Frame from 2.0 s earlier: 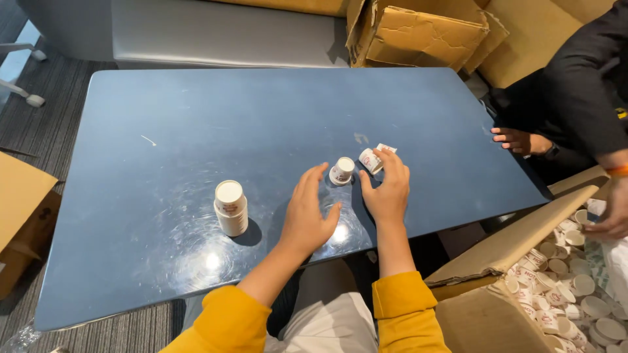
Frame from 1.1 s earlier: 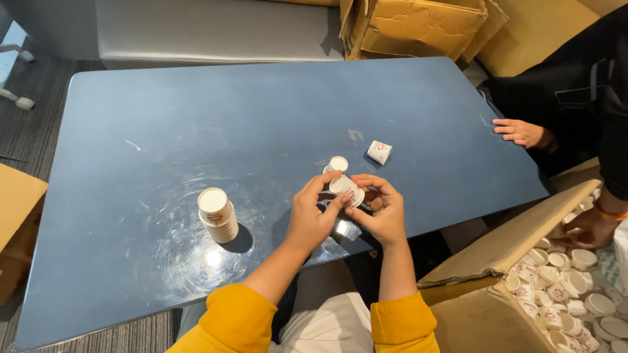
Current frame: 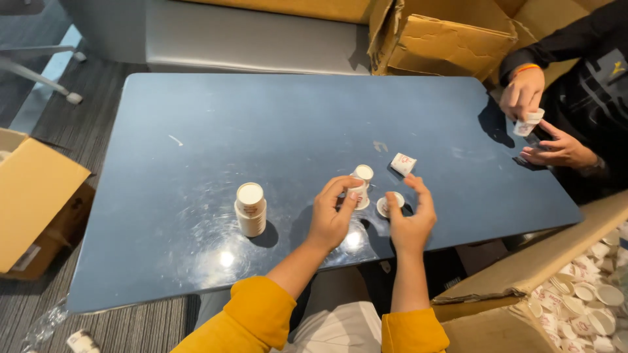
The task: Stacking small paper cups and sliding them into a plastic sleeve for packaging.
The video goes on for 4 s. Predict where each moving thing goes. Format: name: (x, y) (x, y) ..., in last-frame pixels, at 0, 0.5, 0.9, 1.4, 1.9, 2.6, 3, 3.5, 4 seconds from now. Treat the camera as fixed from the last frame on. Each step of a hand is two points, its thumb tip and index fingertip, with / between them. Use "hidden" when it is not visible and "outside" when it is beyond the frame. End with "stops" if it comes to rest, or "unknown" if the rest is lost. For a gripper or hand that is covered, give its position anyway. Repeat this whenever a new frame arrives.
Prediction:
small white paper cup: (357, 195) (316, 204) (258, 181) (256, 184) (255, 191) (248, 189) (248, 189) hidden hidden
small white paper cup: (390, 204) (390, 204) (390, 204) (390, 204) (390, 204) (390, 204) (372, 200) (250, 176) (244, 183)
left hand: (354, 192)/(360, 183) (311, 218)/(310, 187) (247, 185)/(255, 156) (247, 186)/(256, 170) (244, 194)/(251, 182) (336, 234)/(336, 204) (359, 225)/(365, 193) (229, 193)/(235, 160) (230, 197)/(230, 167)
right hand: (390, 193)/(407, 180) (333, 213)/(335, 193) (277, 193)/(268, 165) (269, 194)/(267, 165) (265, 202)/(263, 175) (377, 206)/(405, 182) (365, 212)/(378, 188) (261, 186)/(260, 148) (256, 188)/(247, 163)

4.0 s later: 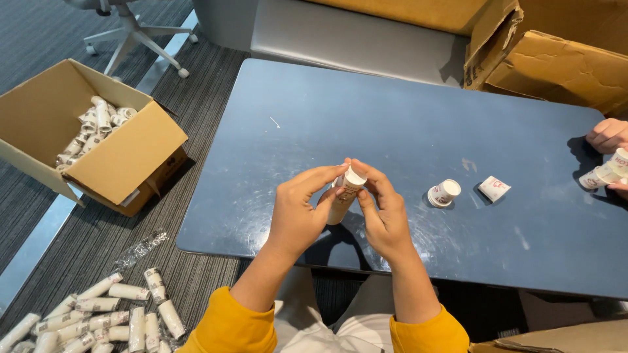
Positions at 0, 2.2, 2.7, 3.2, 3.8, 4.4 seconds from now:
clear plastic sleeve: hidden hidden hidden hidden outside (444, 273)
right hand: (357, 189)/(354, 163) outside outside outside outside (484, 289)/(501, 288)

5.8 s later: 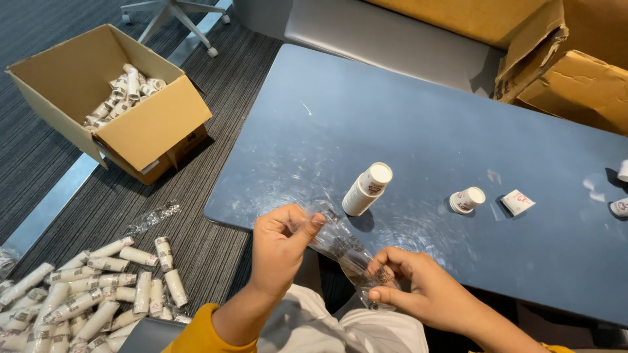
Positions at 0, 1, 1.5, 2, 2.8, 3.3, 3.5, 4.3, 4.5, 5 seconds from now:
tall stack of paper cups: (364, 192) (364, 192) (364, 192) (364, 192) (364, 192) (364, 192) (367, 183) (386, 185) (379, 184) (368, 184)
clear plastic sleeve: (345, 252) (342, 281) (342, 289) (331, 289) (355, 290) (349, 220) (346, 157) (353, 163) (347, 164) (294, 147)
left hand: (320, 219)/(307, 238) (353, 307)/(355, 261) (326, 295)/(343, 258) (336, 331)/(346, 252) (352, 318)/(353, 282) (331, 216)/(346, 196) (333, 165)/(348, 144) (342, 172)/(355, 148) (343, 170)/(356, 146) (344, 175)/(358, 159)
right hand: (368, 302)/(369, 276) (372, 262)/(378, 256) (375, 310)/(358, 291) (364, 293)/(369, 286) (360, 284)/(368, 267) (397, 219)/(407, 190) (366, 197)/(391, 158) (382, 196)/(401, 166) (386, 202)/(397, 169) (379, 200)/(386, 171)

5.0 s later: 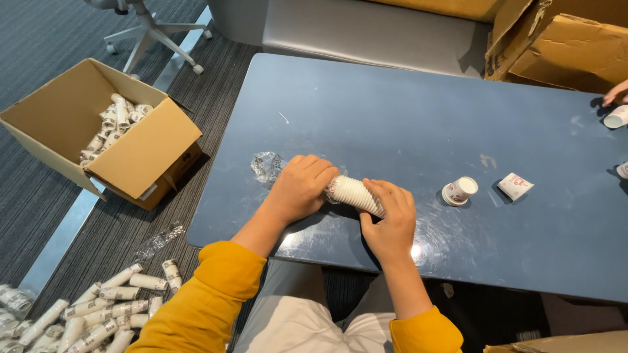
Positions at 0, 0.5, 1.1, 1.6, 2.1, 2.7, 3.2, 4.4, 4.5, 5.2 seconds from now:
tall stack of paper cups: (353, 194) (347, 199) (349, 204) (350, 193) (343, 191) (357, 191) (368, 183) (364, 181) (364, 181) (349, 203)
clear plastic sleeve: (271, 169) (278, 164) (293, 161) (317, 142) (316, 143) (353, 148) (356, 155) (362, 175) (363, 178) (348, 203)
left hand: (326, 189)/(336, 173) (331, 195)/(342, 177) (344, 205)/(354, 177) (330, 154)/(339, 152) (349, 172)/(343, 164) (366, 188)/(368, 178) (343, 175)/(375, 185) (382, 199)/(373, 182) (384, 200)/(374, 182) (343, 161)/(341, 160)
right hand: (366, 210)/(367, 181) (342, 213)/(353, 183) (338, 215)/(351, 189) (344, 208)/(367, 187) (354, 225)/(366, 182) (354, 210)/(371, 178) (376, 199)/(383, 191) (377, 204)/(385, 205) (373, 203)/(386, 196) (357, 212)/(364, 193)

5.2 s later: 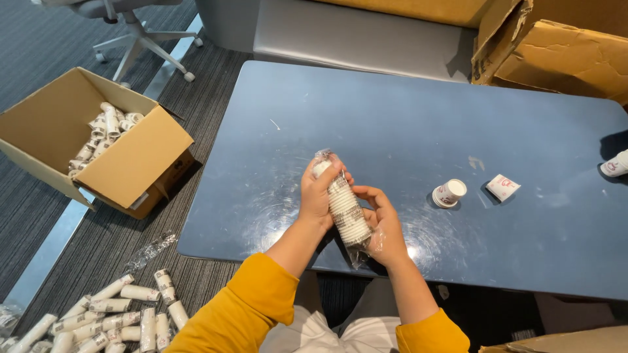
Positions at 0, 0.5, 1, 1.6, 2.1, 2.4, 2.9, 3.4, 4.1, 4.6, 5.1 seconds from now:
tall stack of paper cups: (342, 203) (353, 194) (347, 194) (347, 194) (343, 201) (350, 195) (344, 179) (334, 172) (338, 174) (325, 172) (352, 181)
clear plastic sleeve: (342, 203) (354, 197) (350, 198) (350, 197) (345, 204) (352, 199) (348, 185) (341, 179) (338, 174) (325, 172) (352, 181)
left hand: (336, 161)/(334, 160) (364, 178)/(359, 172) (337, 162)/(343, 165) (304, 157)/(331, 152) (307, 161)/(312, 163) (320, 162)/(323, 154) (356, 186)/(353, 169) (335, 166)/(336, 161) (359, 198)/(354, 177) (355, 194)/(342, 172) (371, 220)/(366, 188)
right hand: (351, 212)/(358, 192) (368, 203)/(373, 201) (365, 212)/(374, 217) (365, 206)/(375, 206) (360, 209)/(359, 199) (370, 203)/(370, 203) (370, 207)/(381, 207) (360, 220)/(379, 194) (364, 204)/(374, 202) (360, 213)/(361, 200) (367, 206)/(389, 202)

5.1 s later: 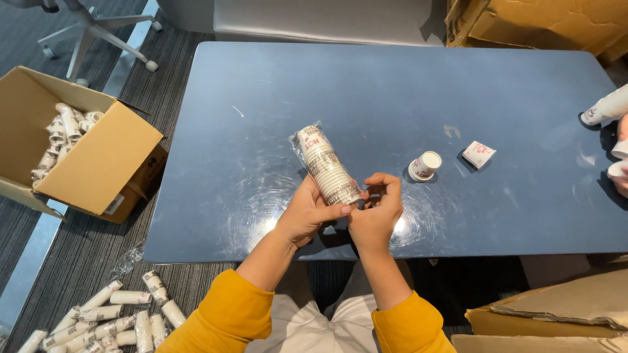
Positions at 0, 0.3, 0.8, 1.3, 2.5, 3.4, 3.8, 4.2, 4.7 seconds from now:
tall stack of paper cups: (327, 168) (317, 161) (320, 164) (354, 160) outside hidden hidden hidden hidden
clear plastic sleeve: (327, 168) (317, 161) (317, 160) (353, 155) outside hidden hidden hidden hidden
squashed paper cup: (478, 154) (478, 154) (478, 154) (478, 154) (478, 154) (478, 154) (478, 154) (478, 154) (510, 150)
left hand: (349, 207)/(342, 174) (343, 200)/(334, 159) (337, 188)/(339, 157) (345, 201)/(353, 169) outside outside (454, 180)/(460, 133) (426, 185)/(436, 139) (312, 146)/(309, 129)
right hand: (345, 192)/(367, 187) (347, 197)/(357, 185) (355, 185)/(359, 182) (381, 213)/(386, 210) outside outside outside (548, 240)/(553, 215) (490, 151)/(505, 132)

